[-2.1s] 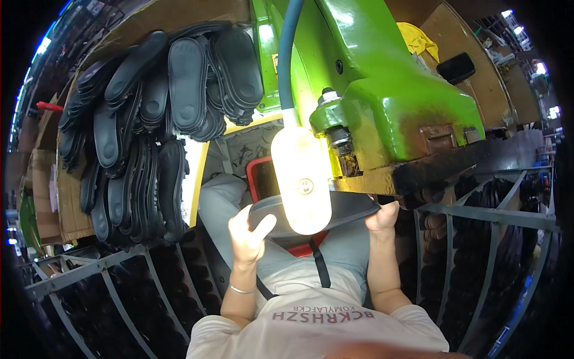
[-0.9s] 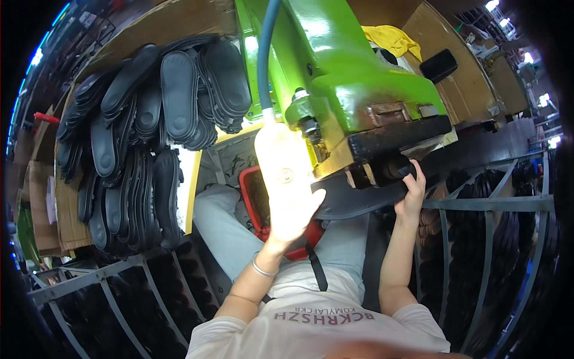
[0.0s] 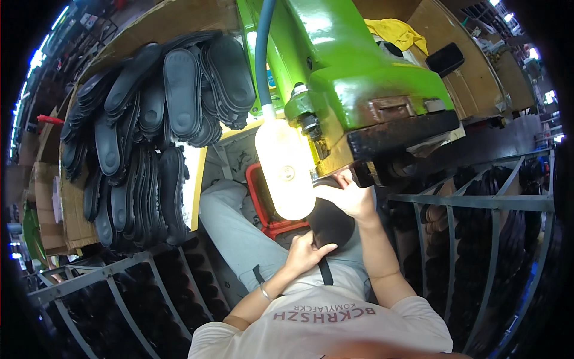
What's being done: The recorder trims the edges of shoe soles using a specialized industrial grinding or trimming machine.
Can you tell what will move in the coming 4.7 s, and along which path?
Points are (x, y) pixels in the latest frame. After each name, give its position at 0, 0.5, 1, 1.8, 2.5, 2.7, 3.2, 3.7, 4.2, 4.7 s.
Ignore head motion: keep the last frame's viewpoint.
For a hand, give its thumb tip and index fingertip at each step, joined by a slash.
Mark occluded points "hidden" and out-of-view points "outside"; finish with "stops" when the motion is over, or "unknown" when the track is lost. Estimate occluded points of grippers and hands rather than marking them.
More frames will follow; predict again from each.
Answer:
black shoe sole: (330, 215) (446, 121) (432, 118) hidden hidden hidden hidden hidden hidden hidden
black shoe sole: (183, 92) (179, 89) (279, 210) (350, 217) (350, 217) (366, 208) (310, 197) (354, 185) (287, 215) (333, 189)
left hand: (334, 246)/(324, 238) (196, 114)/(171, 106) (243, 244)/(204, 200) (331, 193)/(324, 189) (328, 192)/(324, 185) (327, 192)/(322, 185) (279, 203)/(270, 189) (335, 190)/(322, 178) (257, 222)/(246, 209) (303, 202)/(293, 191)
right hand: (317, 193)/(324, 166) (437, 130)/(449, 136) (365, 183)/(386, 156) (360, 254)/(358, 226) (367, 246)/(367, 221) (403, 211)/(407, 192) (375, 171)/(382, 146) (424, 147)/(428, 129) (347, 182)/(352, 163) (383, 158)/(387, 139)

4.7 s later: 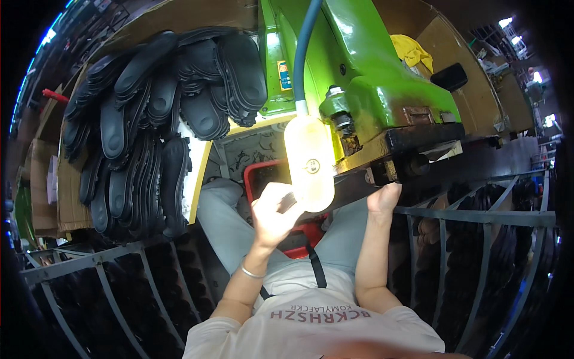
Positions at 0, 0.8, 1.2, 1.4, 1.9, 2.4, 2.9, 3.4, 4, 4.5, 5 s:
black shoe sole: (336, 190) (303, 206) (308, 222) (320, 214) (347, 217) (351, 208) (345, 200) (363, 201) (365, 201) (312, 205) (316, 220)
left hand: (304, 203)/(295, 191) (262, 202)/(241, 196) (296, 253)/(294, 229) (327, 194)/(322, 187) (315, 200)/(312, 197) (331, 189)/(324, 181) (306, 201)/(299, 184) (336, 183)/(329, 179) (336, 187)/(324, 176) (269, 198)/(264, 185) (308, 250)/(302, 241)
right hand: (382, 165)/(387, 148) (361, 179)/(374, 163) (325, 188)/(335, 170) (335, 194)/(346, 175) (376, 248)/(373, 231) (361, 231)/(360, 217) (396, 182)/(393, 173) (393, 207)/(391, 199) (402, 198)/(399, 191) (366, 177)/(363, 170) (320, 187)/(331, 159)

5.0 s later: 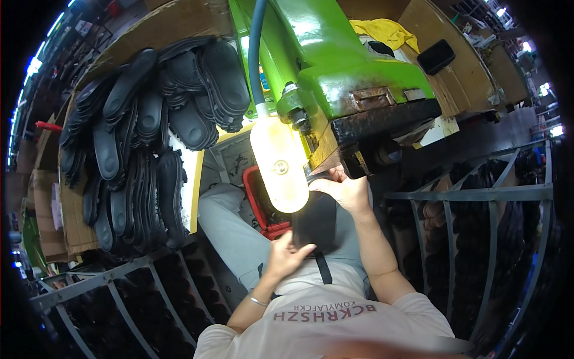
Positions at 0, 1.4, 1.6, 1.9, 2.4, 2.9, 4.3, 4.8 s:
black shoe sole: (316, 215) (422, 116) (422, 116) (422, 116) (422, 116) (422, 116) hidden hidden
red plastic basket of rubber scraps: (278, 199) (278, 199) (278, 199) (278, 199) (278, 199) (278, 199) (278, 188) (300, 176)
left hand: (311, 246)/(304, 237) (235, 129)/(240, 118) (238, 121)/(244, 116) (235, 117)/(242, 111) (261, 211)/(258, 206) (305, 252)/(305, 243) (232, 188)/(230, 188) (244, 161)/(239, 159)
right hand: (312, 182)/(321, 153) (305, 156)/(304, 139) (289, 151)/(276, 141) (331, 177)/(328, 178) (339, 190)/(338, 190) (341, 188)/(340, 187) (286, 147)/(286, 146) (286, 116)/(287, 116)

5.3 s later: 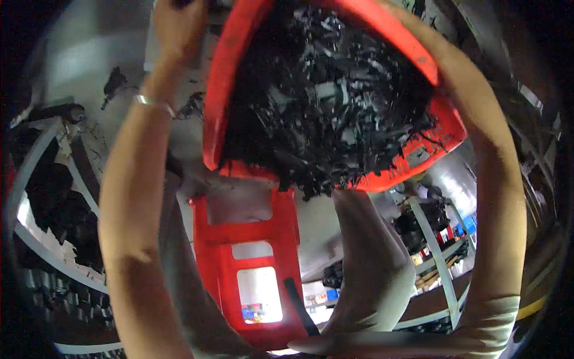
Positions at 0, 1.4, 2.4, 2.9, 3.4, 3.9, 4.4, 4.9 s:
black shoe sole: hidden (241, 293) (345, 286) (345, 336) hidden hidden hidden hidden
black shoe sole: hidden hidden (462, 282) (456, 342) outside hidden hidden hidden
left hand: outside (238, 296)/(237, 286) (336, 298)/(323, 289) outside unknown

